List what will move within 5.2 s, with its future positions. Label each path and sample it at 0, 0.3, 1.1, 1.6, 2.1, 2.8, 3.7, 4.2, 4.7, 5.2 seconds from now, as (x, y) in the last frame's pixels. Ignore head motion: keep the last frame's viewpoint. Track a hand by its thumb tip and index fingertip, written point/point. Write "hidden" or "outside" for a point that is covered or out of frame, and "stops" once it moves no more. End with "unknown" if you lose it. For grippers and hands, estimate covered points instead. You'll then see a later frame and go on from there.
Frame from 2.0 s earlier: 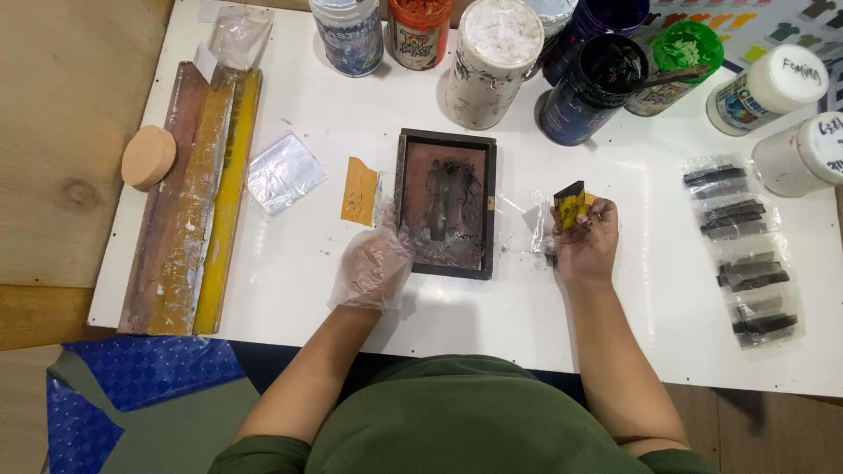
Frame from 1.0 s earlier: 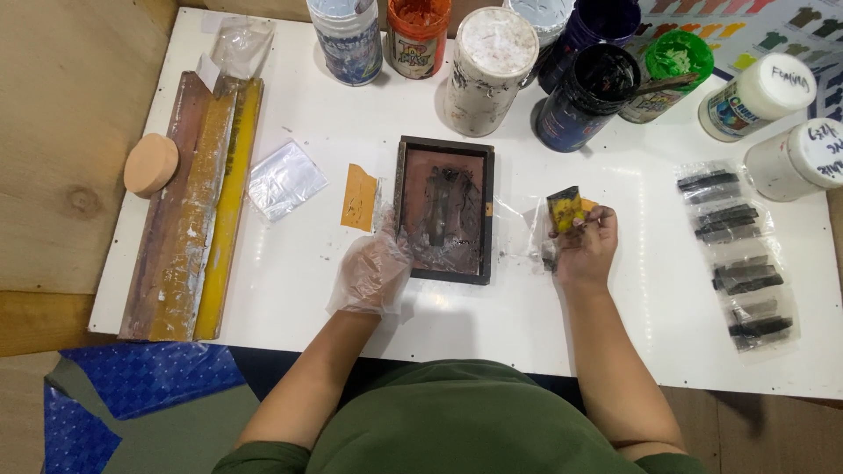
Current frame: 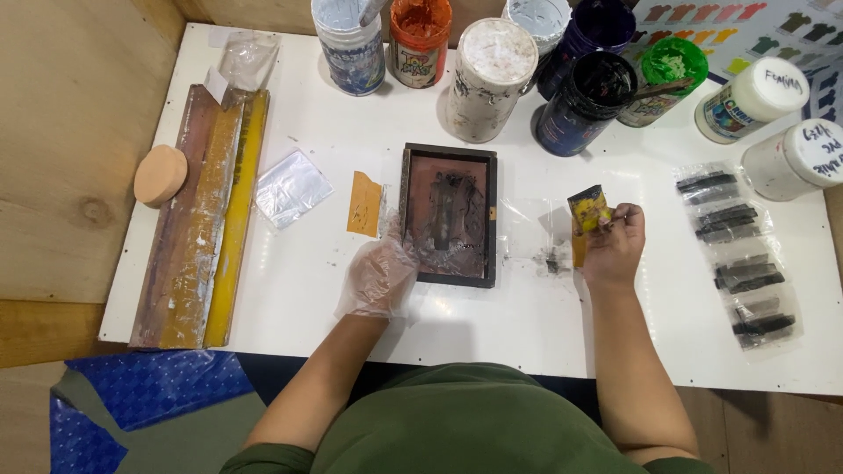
small yellow squeegee: (589, 211) (592, 213) (513, 171) (453, 172) (448, 181) (452, 195) (463, 156) (452, 183) (461, 165) (455, 206)
right hand: (606, 218)/(622, 217) (603, 222)/(620, 212) (520, 180)/(537, 159) (463, 179)/(457, 164) (464, 191)/(460, 179) (463, 200)/(457, 203) (467, 152)/(463, 139) (454, 178)/(446, 165) (461, 160)/(457, 151) (455, 199)/(452, 189)

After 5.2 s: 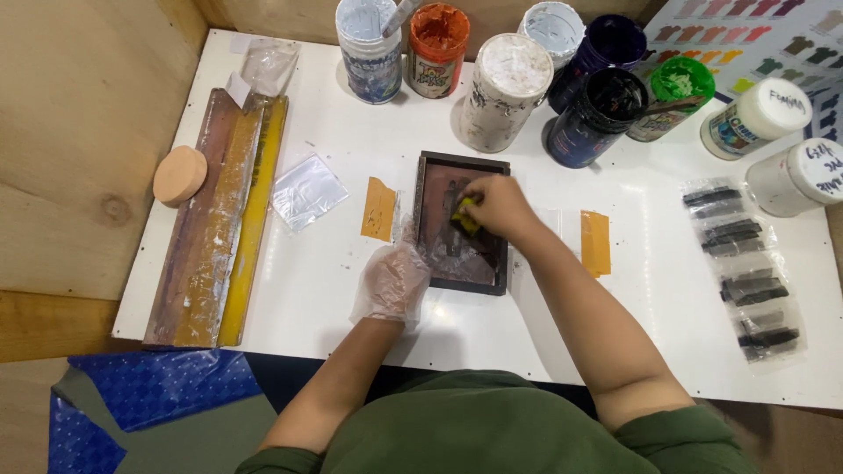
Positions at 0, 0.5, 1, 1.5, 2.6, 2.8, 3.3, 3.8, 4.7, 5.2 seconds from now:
small yellow squeegee: (466, 215) (465, 222) (471, 217) (449, 223) (465, 243) (465, 227) (463, 242) (465, 243) (489, 242) (488, 225)
left hand: (419, 262)/(414, 255) (413, 249)/(407, 250) (422, 260)/(414, 251) (423, 253)/(416, 245) (420, 256)/(414, 266) (418, 252)/(413, 262) (408, 250)/(410, 260) (400, 255)/(408, 262) (415, 259)/(410, 256) (420, 258)/(413, 251)
right hand: (467, 208)/(463, 197) (466, 214)/(463, 204) (472, 207)/(473, 197) (456, 222)/(449, 218) (471, 255)/(464, 252) (470, 236)/(461, 234) (467, 257)/(461, 254) (471, 255)/(465, 251) (492, 245)/(500, 230) (493, 224)/(499, 212)

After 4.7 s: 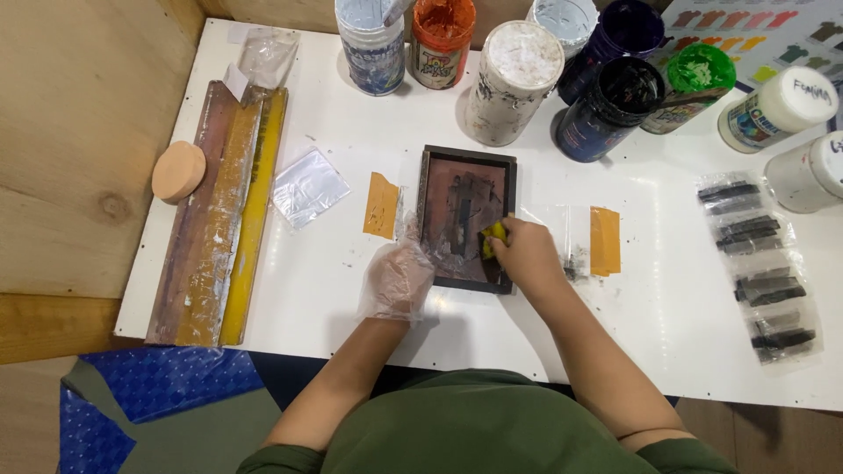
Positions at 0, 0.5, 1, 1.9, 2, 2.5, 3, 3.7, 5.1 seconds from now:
small yellow squeegee: (493, 238) (492, 221) (486, 251) (505, 251) (507, 251) (497, 255) (468, 245) (495, 237) (494, 171)
right hand: (496, 242)/(504, 225) (497, 220)/(504, 207) (488, 254)/(494, 240) (524, 264)/(506, 253) (527, 262)/(506, 253) (521, 249)/(497, 248) (497, 254)/(474, 245) (511, 233)/(495, 234) (502, 178)/(506, 166)

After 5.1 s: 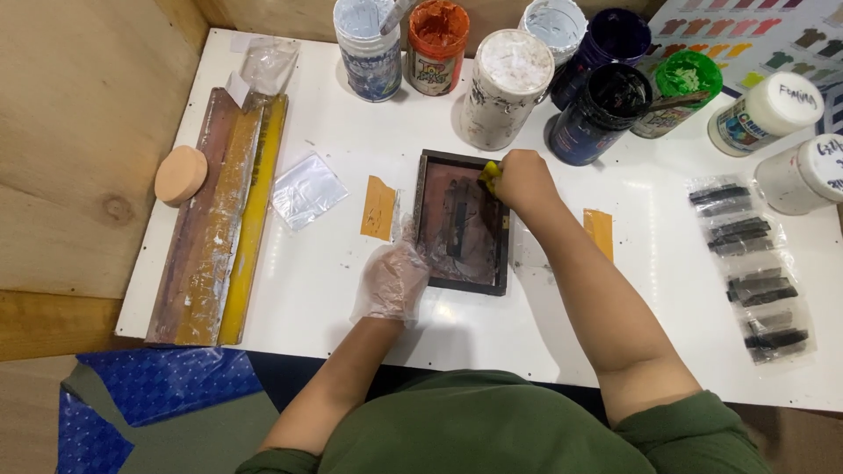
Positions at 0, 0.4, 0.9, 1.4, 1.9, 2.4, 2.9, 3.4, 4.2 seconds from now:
small yellow squeegee: (490, 175) (473, 201) (490, 178) (485, 173) (470, 208) (469, 214) (469, 225) (462, 229) (463, 266)
left hand: (417, 259)/(412, 258) (419, 257)/(411, 262) (417, 245)/(414, 254) (425, 257)/(414, 260) (419, 257)/(412, 261) (423, 261)/(414, 262) (423, 254)/(415, 234) (424, 255)/(418, 243) (413, 250)/(407, 252)
right hand: (498, 182)/(502, 171) (481, 207)/(482, 194) (495, 182)/(502, 171) (492, 176)/(496, 171) (481, 208)/(479, 198) (476, 217)/(480, 215) (476, 226)/(480, 227) (469, 232)/(473, 226) (474, 279)/(466, 274)

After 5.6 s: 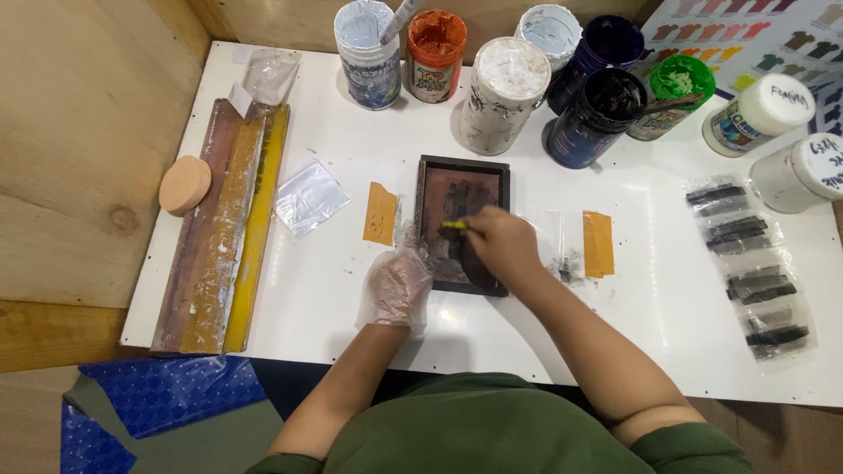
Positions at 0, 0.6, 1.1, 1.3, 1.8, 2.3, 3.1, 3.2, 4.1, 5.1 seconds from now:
small yellow squeegee: (454, 226) (458, 245) (436, 247) (453, 263) (448, 271) (469, 254) (464, 261) (462, 252) (474, 219) (578, 208)
left hand: (425, 255)/(413, 245) (429, 264)/(419, 264) (428, 261)/(418, 265) (428, 263)/(418, 262) (432, 260)/(421, 258) (432, 263)/(423, 261) (430, 264)/(421, 259) (431, 259)/(421, 260) (424, 260)/(416, 264) (428, 257)/(412, 245)
right hand: (469, 230)/(468, 228) (473, 240)/(460, 241) (446, 240)/(438, 239) (464, 260)/(454, 261) (456, 266)/(445, 269) (488, 250)/(476, 246) (478, 272)/(468, 264) (474, 261)/(467, 256) (480, 220)/(481, 211) (583, 207)/(574, 207)

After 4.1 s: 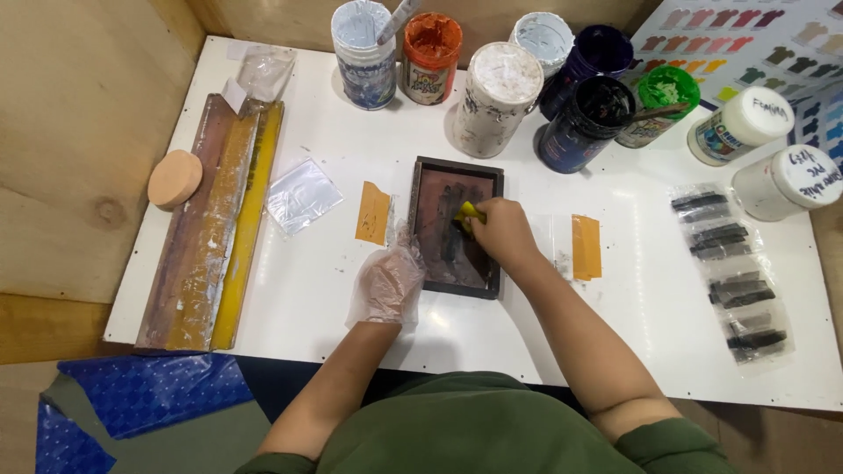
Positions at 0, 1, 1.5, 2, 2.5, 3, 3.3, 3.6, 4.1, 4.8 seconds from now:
small yellow squeegee: (468, 217) (570, 209) (471, 276) stops
dark wooden screen-printing frame: (456, 226) (457, 226) (456, 226) (454, 224) (455, 226) (455, 225) (457, 224) (450, 217) (375, 180) (392, 193)
left hand: (418, 258)/(409, 263) (421, 255)/(405, 243) (420, 254)/(406, 234) (423, 254)/(407, 237) (418, 253)/(408, 234) (415, 251)/(404, 235) (416, 246)/(405, 232) (411, 243)/(397, 228) (343, 234)/(322, 210) (356, 242)/(337, 221)
right hand: (474, 219)/(475, 210) (574, 208)/(566, 208) (479, 278)/(476, 272) (525, 260)/(535, 235) (539, 269)/(559, 238) (539, 269)/(559, 236) (540, 269)/(559, 237) (539, 270)/(559, 236) (541, 270)/(562, 236) (504, 288)/(500, 262)

